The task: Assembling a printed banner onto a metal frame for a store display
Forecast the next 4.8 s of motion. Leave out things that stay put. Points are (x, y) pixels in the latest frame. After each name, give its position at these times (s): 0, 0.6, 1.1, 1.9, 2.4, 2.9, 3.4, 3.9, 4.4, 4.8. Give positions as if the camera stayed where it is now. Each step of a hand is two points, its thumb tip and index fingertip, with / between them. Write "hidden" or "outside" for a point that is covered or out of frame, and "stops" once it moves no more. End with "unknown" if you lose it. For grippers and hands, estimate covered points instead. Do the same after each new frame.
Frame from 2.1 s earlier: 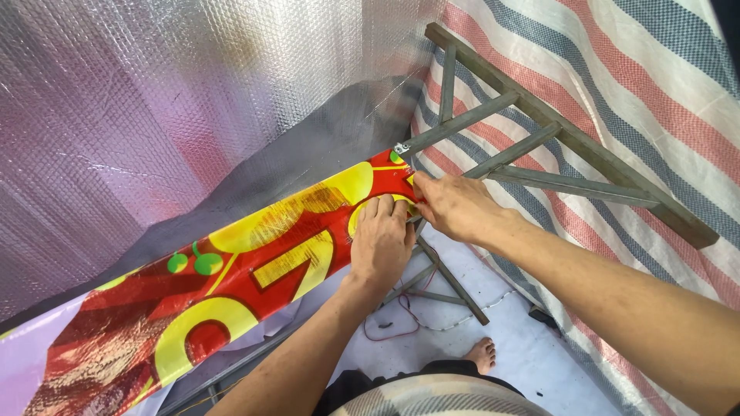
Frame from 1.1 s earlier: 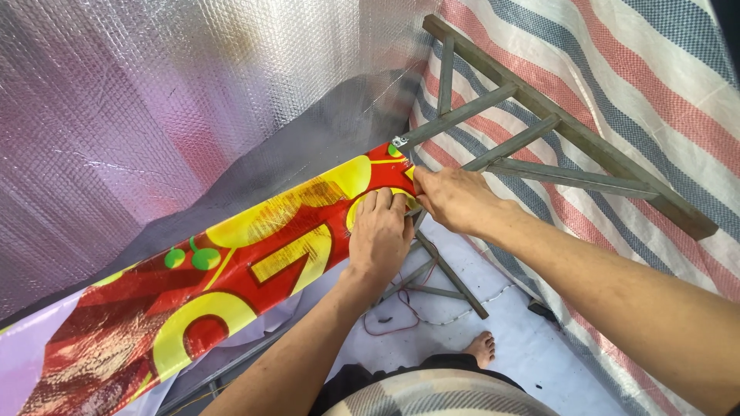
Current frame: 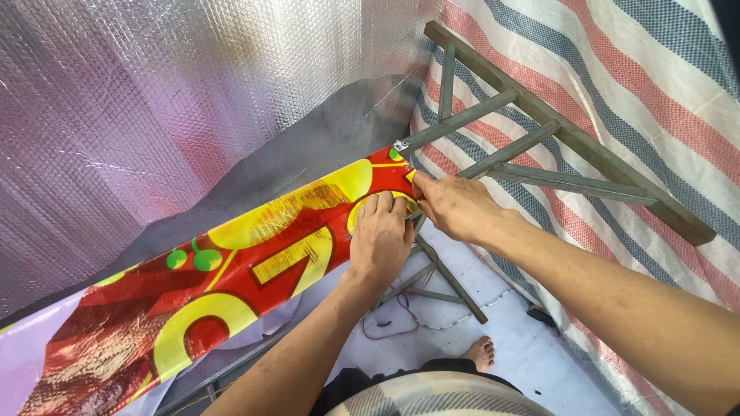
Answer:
pink and red printed banner: (214, 291) (215, 288) (216, 288) (173, 305) (173, 305) (173, 305) (173, 305) (173, 305) outside outside
left hand: (408, 226)/(403, 204) (418, 192)/(408, 179) (393, 198)/(401, 184) (382, 245)/(381, 220) (352, 269)/(358, 261) outside outside outside outside unknown
right hand: (422, 205)/(420, 195) (438, 226)/(436, 194) (433, 215)/(422, 202) (379, 264)/(388, 254) (385, 275)/(382, 273) outside outside outside outside unknown

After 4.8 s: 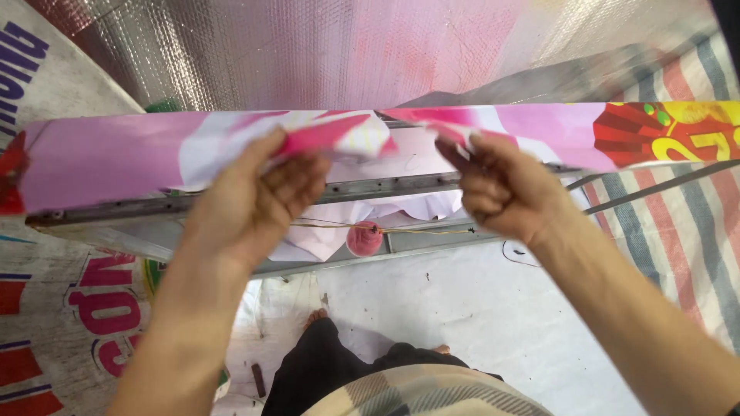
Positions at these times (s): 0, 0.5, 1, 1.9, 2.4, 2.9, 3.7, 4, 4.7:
pink and red printed banner: (370, 136) (377, 81) (382, 76) (381, 168) stops
left hand: (280, 132)/(292, 147) (286, 18)/(295, 37) (325, 7)/(334, 23) (342, 224)/(354, 237) (316, 277)/(324, 262) (78, 143)/(50, 170) (51, 138)/(42, 149) (47, 144)/(45, 154) (28, 161)/(37, 165)
right hand: (462, 131)/(461, 147) (472, 37)/(467, 38) (466, 27)/(462, 28) (421, 204)/(429, 214) (421, 207)/(432, 215) (427, 208)/(438, 218) (425, 202)/(428, 209) (426, 208)/(432, 215) (424, 210)/(434, 224)

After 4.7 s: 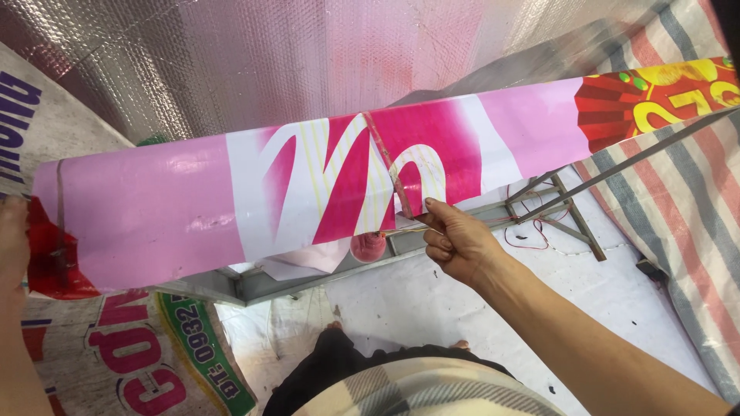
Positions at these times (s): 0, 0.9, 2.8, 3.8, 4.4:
left hand: (21, 206)/(30, 210) (47, 273)/(42, 266) outside (397, 237)/(405, 188) (399, 241)/(409, 169)
right hand: (425, 200)/(436, 211) (423, 202)/(431, 204) (430, 194)/(431, 197) (426, 206)/(427, 212) (423, 207)/(434, 215)

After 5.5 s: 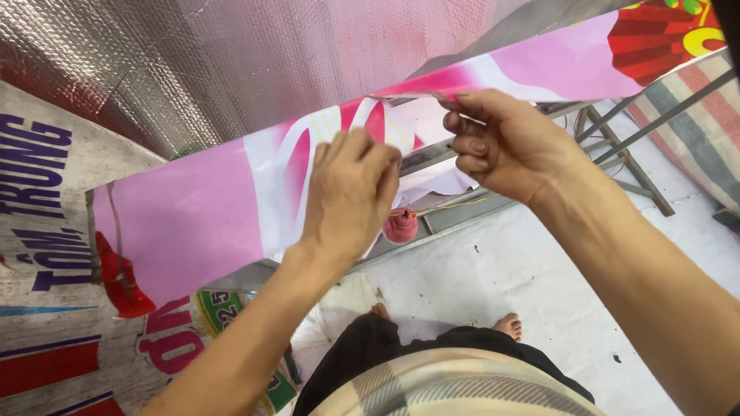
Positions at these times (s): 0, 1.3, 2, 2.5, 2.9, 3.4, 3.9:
pink and red printed banner: (364, 133) (373, 154) (383, 139) (387, 129) (389, 115) (383, 114) (382, 145)
left hand: (392, 166)/(393, 164) (392, 191)/(393, 193) (409, 181)/(410, 150) (388, 164)/(403, 141) (371, 123)/(387, 116) (333, 121)/(346, 129) (372, 132)/(344, 162)
right hand: (458, 95)/(450, 106) (443, 150)/(435, 156) (438, 183)/(431, 198) (410, 140)/(407, 139) (416, 155)/(405, 133) (402, 145)/(386, 111) (384, 125)/(376, 100)

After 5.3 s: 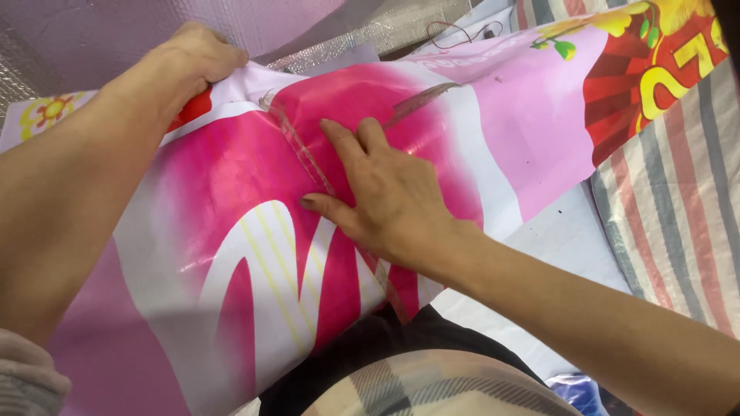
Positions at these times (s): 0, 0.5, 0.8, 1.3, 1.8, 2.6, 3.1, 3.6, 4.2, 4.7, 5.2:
pink and red printed banner: (324, 196) (329, 189) (334, 200) (339, 211) (334, 210) (337, 216) (337, 213) (335, 208) stops
left hand: (243, 58)/(232, 67) (239, 55)/(224, 66) (270, 114)/(238, 129) (285, 170)/(252, 177) (264, 154)/(250, 178) (292, 203)/(292, 182) (274, 221)/(297, 201) (300, 163)/(265, 159) (278, 166)/(263, 183) (270, 155)/(262, 175) (273, 152)/(260, 163)
right hand: (305, 198)/(324, 123) (306, 190)/(323, 132) (308, 192)/(321, 169) (312, 194)/(319, 172) (313, 188)/(319, 174) (324, 183)/(309, 176) (330, 197)/(320, 164) (325, 199)/(314, 168) (329, 212)/(308, 177) (335, 211)/(306, 171) (347, 215)/(310, 165)

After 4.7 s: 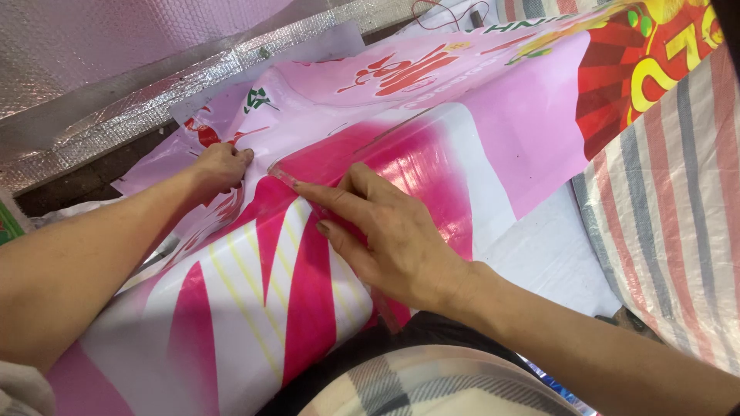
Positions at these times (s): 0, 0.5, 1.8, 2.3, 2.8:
pink and red printed banner: (324, 208) (323, 209) (328, 216) (337, 246) (315, 289)
left hand: (250, 149)/(242, 171) (253, 146)/(238, 157) (290, 162)/(299, 136) (242, 137)/(244, 112) unknown
right hand: (327, 227)/(294, 184) (340, 230)/(299, 180) (335, 233)/(310, 198) (341, 230)/(316, 198) (336, 243)/(313, 219)

